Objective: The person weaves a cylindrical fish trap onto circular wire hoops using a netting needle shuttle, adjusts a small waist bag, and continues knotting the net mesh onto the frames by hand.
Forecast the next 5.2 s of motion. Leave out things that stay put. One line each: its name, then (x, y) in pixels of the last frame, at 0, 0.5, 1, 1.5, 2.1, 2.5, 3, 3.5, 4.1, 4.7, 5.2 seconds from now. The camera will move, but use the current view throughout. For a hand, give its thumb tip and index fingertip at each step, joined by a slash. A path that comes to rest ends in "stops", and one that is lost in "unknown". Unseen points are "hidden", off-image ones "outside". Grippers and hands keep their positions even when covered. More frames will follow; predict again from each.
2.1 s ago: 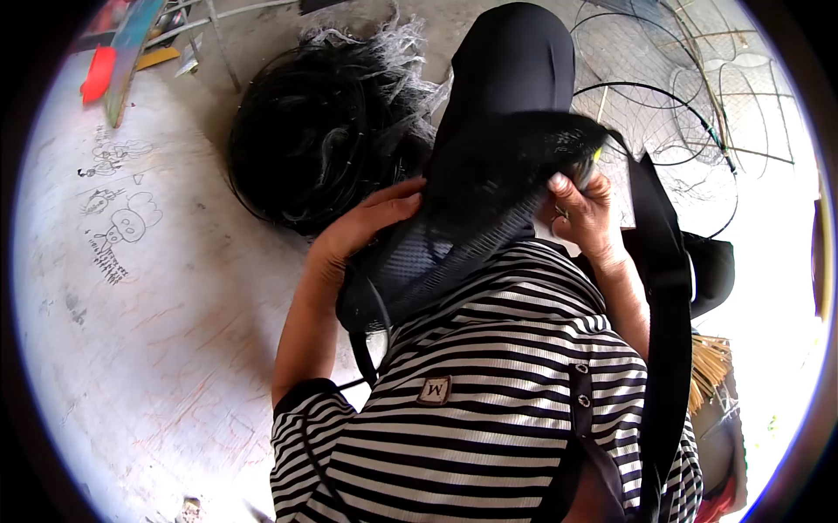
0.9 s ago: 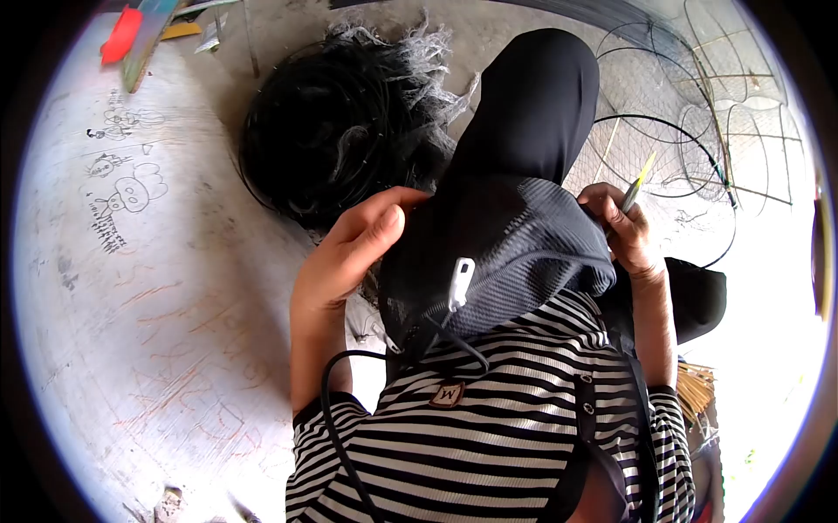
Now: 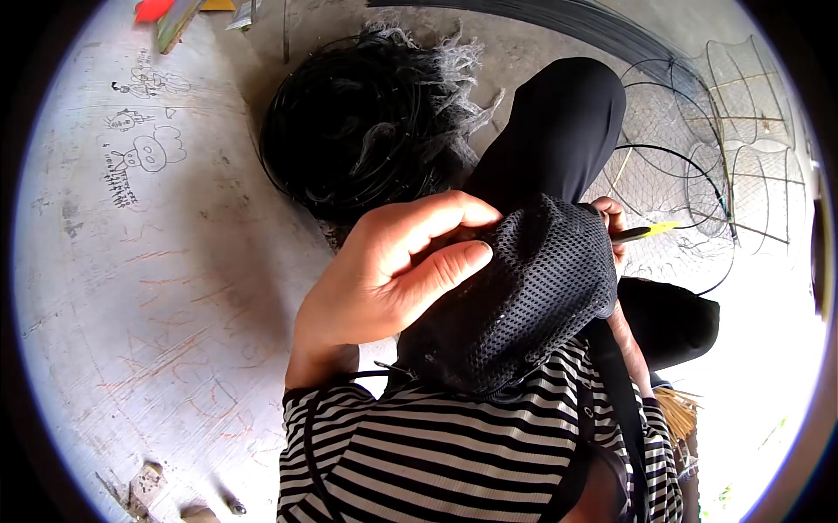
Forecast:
yellow netting needle: (642, 233) (651, 231) (673, 265) (613, 281) (602, 207) (599, 202) (511, 237) (513, 192) (538, 182) (708, 201) (734, 380)
black mesh waist bag: (513, 294) (515, 282) (527, 267) (514, 274) (507, 255) (504, 251) (488, 257) (481, 259) (464, 260) (447, 251) (453, 275)
left hand: (488, 252)/(492, 218) (469, 226)/(477, 206) (464, 228)/(464, 208) (475, 235)/(464, 218) (465, 205)/(440, 216) (467, 195)/(455, 206) (478, 222)/(472, 212) (474, 250)/(487, 209) (456, 225)/(474, 209) (379, 210)/(391, 195) (488, 167)/(480, 178)
right hand: (601, 215)/(589, 206) (608, 213)/(595, 205) (629, 223)/(621, 213) (564, 234)/(579, 208) (558, 201)/(550, 192) (559, 198)/(550, 188) (514, 253)/(530, 198) (527, 226)/(531, 195) (513, 215)/(490, 189) (671, 206)/(652, 193) (727, 363)/(720, 344)

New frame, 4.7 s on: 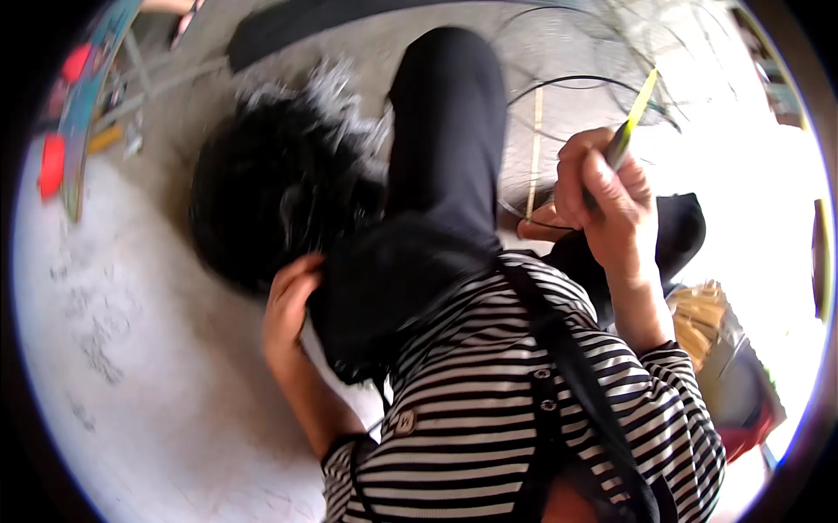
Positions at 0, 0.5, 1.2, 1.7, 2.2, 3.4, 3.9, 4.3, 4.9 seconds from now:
yellow netting needle: (628, 126) (740, 286) (700, 199) (751, 175) (710, 283) (766, 145) (651, 177) (793, 250) (771, 228)
wire hoop fish trap with netting: (583, 111) (583, 111) (583, 111) (654, 136) (657, 168) (661, 156) (638, 158) (683, 195) (667, 179)
black mesh waist bag: (390, 290) (401, 317) hidden hidden hidden hidden hidden hidden hidden
left hand: (312, 283)/(316, 263) (379, 202)/(380, 214) (572, 199)/(575, 195) (635, 320)/(642, 315) (614, 340)/(632, 336) (730, 142)/(731, 105) unknown
right hand: (585, 155)/(556, 149) (726, 275)/(710, 257) (702, 205)/(717, 185) (742, 172)/(731, 166) (718, 239)/(750, 212) (756, 139)/(736, 145) (656, 197)/(652, 162) (776, 257)/(767, 237) (760, 259)/(764, 209)

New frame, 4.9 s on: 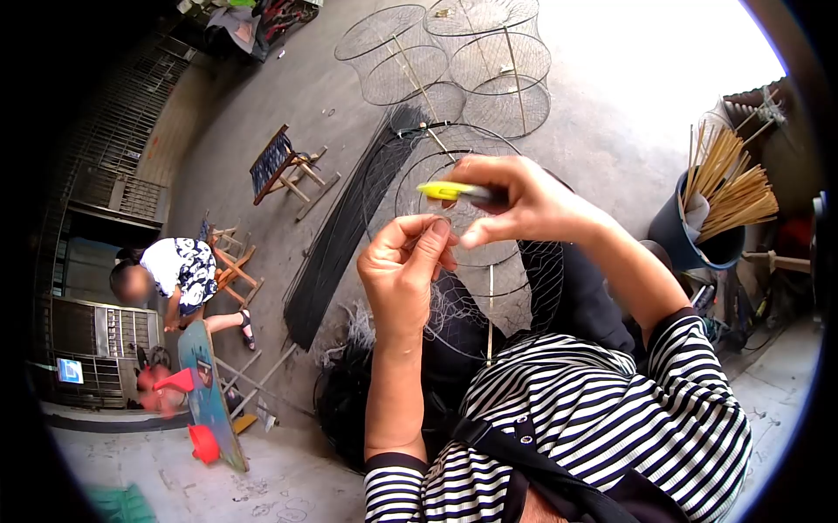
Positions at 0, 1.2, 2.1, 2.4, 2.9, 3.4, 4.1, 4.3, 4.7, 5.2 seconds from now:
yellow netting needle: (458, 192) (426, 190) (435, 176) (415, 234) (422, 190) (423, 187) (433, 217) (431, 238) (424, 325) (681, 334)
wire hoop fish trap with netting: (465, 235) (446, 235) (443, 236) (445, 237) (443, 240) (442, 244) (442, 254) (440, 260) (441, 264) (443, 253)
left hand: (440, 222)/(443, 222) (378, 248)/(396, 233) (393, 267)/(396, 234) (389, 268)/(384, 235) (401, 274)/(397, 240) (402, 272)/(405, 247) (382, 295)/(398, 297) (390, 324)/(419, 323) (421, 370)/(421, 312) (499, 370)/(493, 363)
right hand: (453, 243)/(442, 197) (405, 231)/(412, 226) (399, 220)/(410, 223) (402, 273)/(404, 249) (394, 233)/(403, 235) (392, 229)/(406, 236) (399, 254)/(413, 253) (401, 270)/(412, 261) (428, 288)/(415, 276) (597, 359)/(558, 369)

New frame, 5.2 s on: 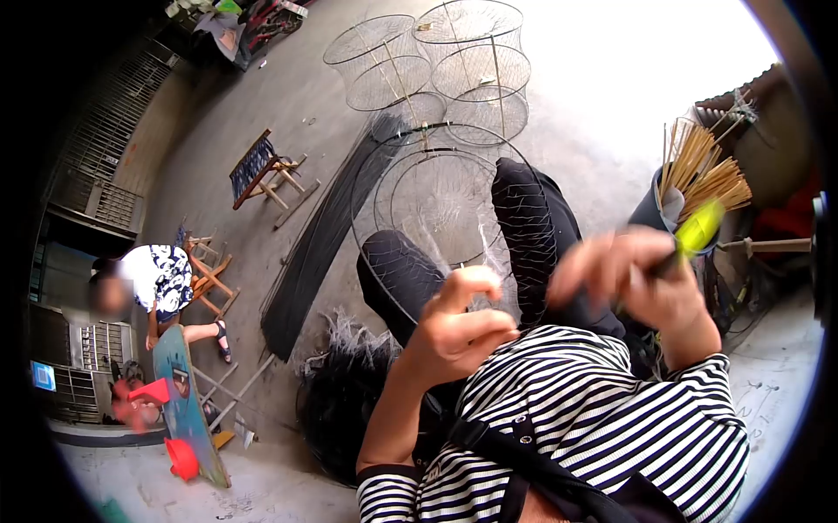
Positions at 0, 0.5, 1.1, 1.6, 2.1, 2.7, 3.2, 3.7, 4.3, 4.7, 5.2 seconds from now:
yellow netting needle: (689, 239) (630, 154) (471, 194) (467, 200) (466, 198) (392, 158) (413, 237) (719, 113) (437, 171) (440, 165) (436, 171)
wire hoop fish trap with netting: (448, 222) (450, 231) (437, 231) (436, 232) (436, 234) (443, 236) (429, 232) (442, 230) (429, 222) stops
left hand: (510, 336)/(505, 327) (490, 357)/(490, 354) (492, 362)/(489, 358) (493, 362)/(490, 361) (494, 363)/(491, 360) (504, 346)/(503, 346) (446, 330)/(440, 334) (490, 329)/(487, 323) (483, 341)/(483, 339) stops
right hand: (620, 279)/(586, 295) (602, 155)/(587, 144) (512, 206)/(489, 184) (503, 215)/(483, 191) (504, 220)/(480, 192) (417, 187)/(409, 144) (441, 228)/(397, 203) (697, 132)/(679, 128) (471, 168)/(445, 159) (475, 166)/(449, 155) (460, 172)/(447, 161)

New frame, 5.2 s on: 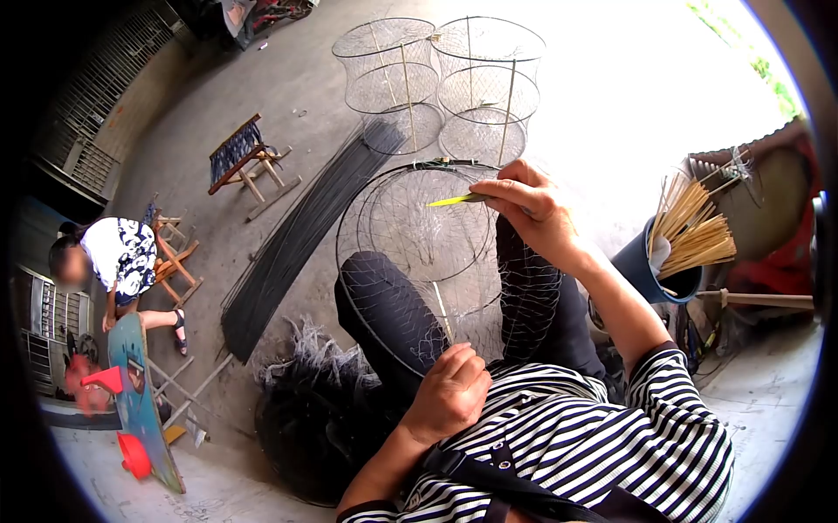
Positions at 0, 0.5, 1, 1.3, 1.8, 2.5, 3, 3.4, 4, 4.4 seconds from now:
yellow netting needle: (461, 199) (457, 248) (722, 263) (495, 223) (474, 240) (402, 227) (513, 224) (509, 225) (528, 240) (523, 227)
wire hoop fish trap with netting: (443, 251) (440, 256) (442, 254) (442, 255) (438, 251) (443, 251) (442, 260) (453, 262) (459, 266) (459, 266)
left hand: (487, 382)/(486, 381) (447, 357)/(445, 361) (494, 344)/(504, 339) (481, 377)/(481, 374) (482, 378)/(482, 374) (491, 369)/(491, 368) (458, 362)/(459, 364) (469, 365)/(467, 368) (468, 351)/(467, 351) (475, 362)/(474, 360)
right hand: (485, 204)/(476, 190) (475, 223)/(453, 214) (701, 300)/(663, 275) (532, 238)/(514, 215) (510, 263)/(490, 233) (430, 244)/(427, 214) (480, 278)/(448, 229) (532, 236)/(525, 201) (557, 240)/(550, 211) (543, 222)/(542, 210)

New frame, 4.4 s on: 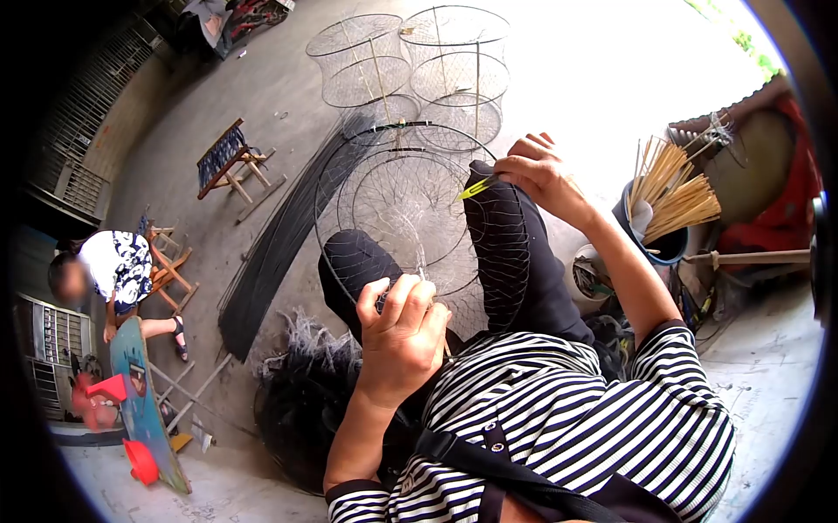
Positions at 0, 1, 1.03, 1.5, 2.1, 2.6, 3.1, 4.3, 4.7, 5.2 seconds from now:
yellow netting needle: (482, 186) (461, 202) (458, 203) (451, 228) (436, 220) (452, 221) (422, 220) (439, 252) (715, 160) (518, 209)
left hand: (444, 316)/(441, 312) (461, 352)/(458, 349) (460, 352)/(457, 349) (460, 353)/(456, 348) (462, 351)/(460, 347) (465, 351)/(463, 348) (466, 349)/(463, 346) (428, 323)/(425, 326) (476, 331)/(477, 328) (456, 346)/(455, 339)
right hand: (501, 179)/(498, 168) (495, 209)/(473, 186) (491, 211)/(469, 188) (490, 246)/(465, 215) (462, 233)/(448, 212) (488, 239)/(465, 210) (446, 231)/(433, 204) (437, 267)/(429, 237) (712, 180)/(711, 201) (534, 224)/(514, 197)

